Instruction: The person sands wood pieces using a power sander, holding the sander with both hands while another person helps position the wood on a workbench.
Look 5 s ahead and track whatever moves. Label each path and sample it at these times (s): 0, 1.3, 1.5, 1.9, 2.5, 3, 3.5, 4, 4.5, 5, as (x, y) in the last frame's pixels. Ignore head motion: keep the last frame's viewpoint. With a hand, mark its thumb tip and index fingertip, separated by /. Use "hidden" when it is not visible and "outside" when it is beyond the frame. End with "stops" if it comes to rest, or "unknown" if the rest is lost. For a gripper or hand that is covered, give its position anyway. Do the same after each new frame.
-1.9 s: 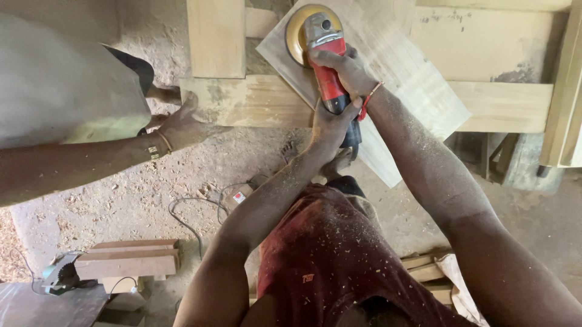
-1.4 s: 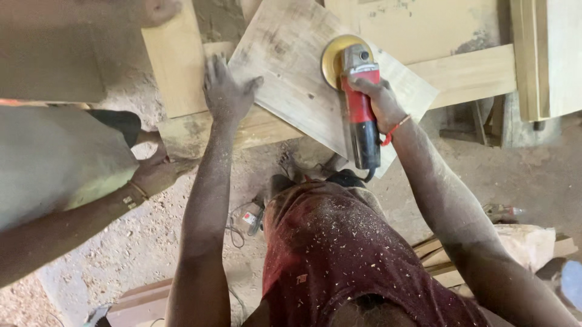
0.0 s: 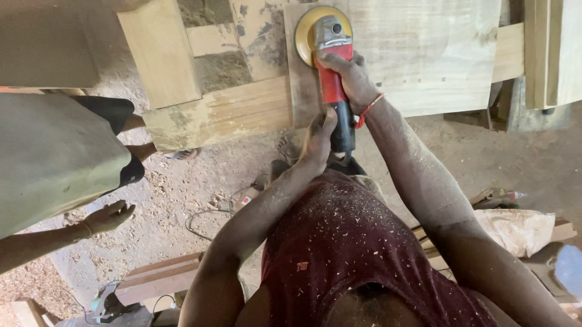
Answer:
red power sander with yellow disc: (334, 77) (337, 57) (358, 58) (340, 55) (349, 53) (320, 55) (375, 54) (334, 46) (393, 60) (441, 66)
left hand: (335, 112)/(338, 111) (360, 92)/(351, 89) (378, 93)/(367, 90) (362, 89)/(352, 87) (371, 84)/(361, 84) (342, 85)/(337, 86) (393, 88)/(380, 88) (352, 78)/(341, 80) (408, 94)/(393, 94) (455, 99)/(437, 104)
right hand: (325, 57)/(323, 59) (331, 34)/(328, 39) (356, 30)/(350, 31) (334, 27)/(329, 31) (346, 25)/(341, 30) (310, 31)/(308, 38) (376, 26)/(370, 28) (326, 23)/(324, 31) (397, 33)/(390, 39) (454, 38)/(441, 43)

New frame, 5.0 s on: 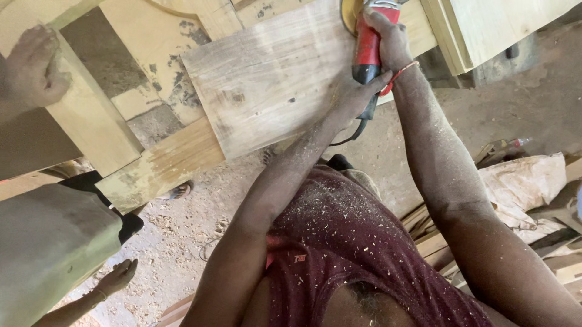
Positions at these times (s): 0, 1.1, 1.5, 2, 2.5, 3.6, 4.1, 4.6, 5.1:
red power sander with yellow disc: (370, 44) (316, 57) (293, 66) (306, 63) (313, 61) (207, 99) (268, 85) (347, 59) (353, 80)
left hand: (392, 74)/(382, 80) (332, 90)/(322, 90) (312, 98)/(305, 98) (321, 96)/(312, 95) (327, 95)/(319, 94) (238, 122)/(236, 123) (290, 113)/(285, 109) (361, 94)/(349, 94) (365, 117)/(346, 100)
right hand: (372, 13)/(365, 20) (306, 61)/(308, 55) (286, 72)/(299, 65) (299, 68)/(300, 65) (305, 63)/(307, 58) (198, 107)/(201, 102) (257, 88)/(261, 83) (337, 56)/(337, 55) (346, 74)/(343, 75)

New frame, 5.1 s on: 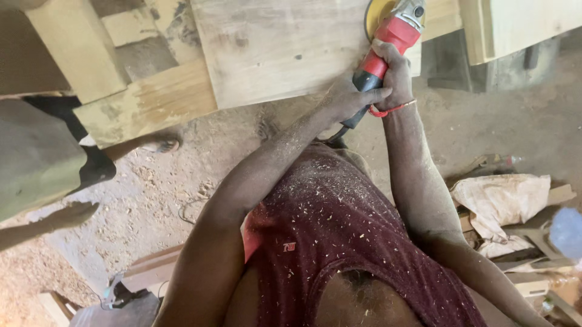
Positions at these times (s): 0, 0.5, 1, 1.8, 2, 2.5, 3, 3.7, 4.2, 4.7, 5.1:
red power sander with yellow disc: (386, 52) (287, 73) (306, 68) (287, 57) (302, 52) (282, 50) (272, 50) (278, 43) (277, 35) (267, 31) (328, 31)
left hand: (389, 93)/(372, 74) (310, 109)/(299, 102) (328, 107)/(320, 101) (312, 91)/(304, 90) (326, 89)/(315, 85) (308, 83)/(301, 81) (299, 81)/(294, 81) (306, 77)/(298, 79) (304, 66)/(301, 72) (294, 61)/(290, 68) (349, 71)/(340, 75)
right hand: (381, 43)/(376, 45) (279, 60)/(275, 65) (298, 54)/(295, 62) (280, 43)/(278, 53) (293, 36)/(289, 44) (272, 35)/(273, 45) (264, 32)/(264, 43) (270, 27)/(270, 35) (267, 16)/(266, 25) (259, 9)/(258, 20) (326, 7)/(318, 20)

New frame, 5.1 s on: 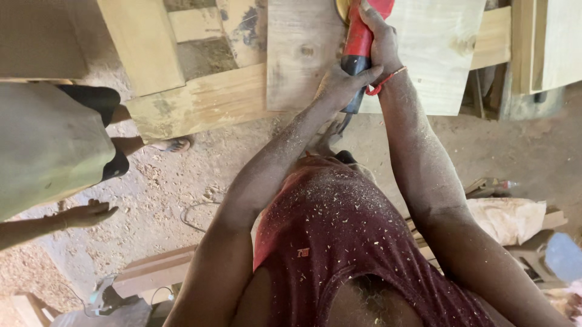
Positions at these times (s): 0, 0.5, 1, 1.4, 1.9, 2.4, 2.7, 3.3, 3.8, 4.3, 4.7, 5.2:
red power sander with yellow disc: (362, 31) (411, 54) (408, 65) (427, 86) (409, 94) (405, 96) (410, 104) (408, 106) (324, 97) (284, 86) (288, 80) (289, 76)
left hand: (380, 72)/(367, 76) (414, 94)/(395, 97) (407, 106)/(390, 98) (418, 124)/(399, 114) (398, 132)/(379, 119) (392, 131)/(374, 117) (395, 141)/(379, 127) (397, 146)/(381, 130) (326, 144)/(315, 126) (298, 130)/(287, 117) (307, 119)/(297, 108) (310, 112)/(302, 104)
right hand: (367, 6)/(352, 19) (423, 33)/(403, 42) (419, 49)/(400, 55) (444, 72)/(422, 74) (424, 82)/(407, 84) (416, 87)/(403, 87) (424, 93)/(410, 93) (419, 97)/(405, 95) (325, 88)/(318, 84) (276, 75)/(277, 72) (280, 67)/(280, 71) (280, 62)/(281, 66)

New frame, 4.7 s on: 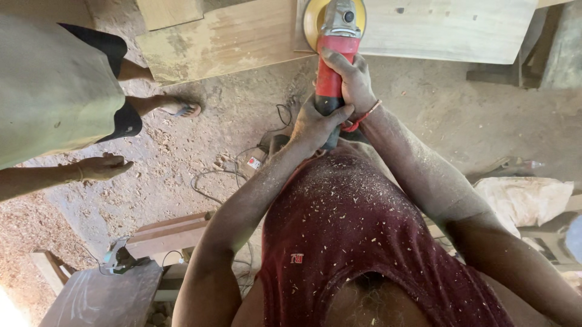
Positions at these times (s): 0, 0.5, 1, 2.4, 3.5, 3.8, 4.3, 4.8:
red power sander with yellow disc: (334, 66) (334, 62) (344, 58) (321, 56) (338, 59) (323, 62) (377, 60) (349, 64)
left hand: (351, 107)/(338, 95) (355, 100)/(343, 91) (365, 101)/(348, 91) (348, 93)/(334, 88) (362, 101)/(343, 88) (351, 101)/(336, 90) (394, 109)/(377, 95) (367, 110)/(356, 96)
right hand: (329, 52)/(326, 56) (329, 47)/(326, 51) (339, 44)/(335, 47) (315, 43)/(316, 41) (329, 47)/(326, 47) (316, 52)/(318, 49) (377, 48)/(370, 49) (349, 48)/(347, 45)

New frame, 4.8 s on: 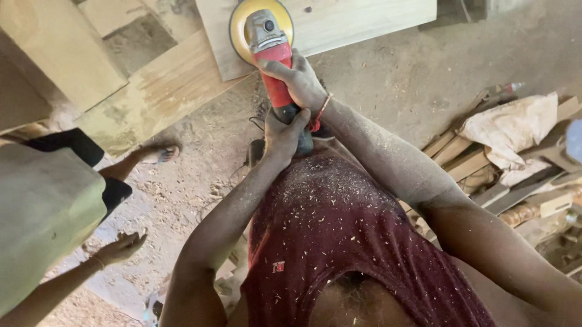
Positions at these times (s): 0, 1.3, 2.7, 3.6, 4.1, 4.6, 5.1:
red power sander with yellow disc: (275, 74) (354, 36) (316, 17) (329, 19) (329, 3) (307, 65) (195, 119)
left hand: (309, 110)/(297, 99) (375, 80)/(363, 80) (327, 55)/(319, 58) (337, 57)/(329, 59) (335, 41)/(327, 42) (314, 105)/(308, 102) (220, 146)/(223, 142)
right hand: (264, 62)/(266, 57) (353, 22)/(348, 28) outside/(309, 4) (324, 3)/(319, 8) outside (303, 55)/(299, 53) (178, 125)/(187, 110)

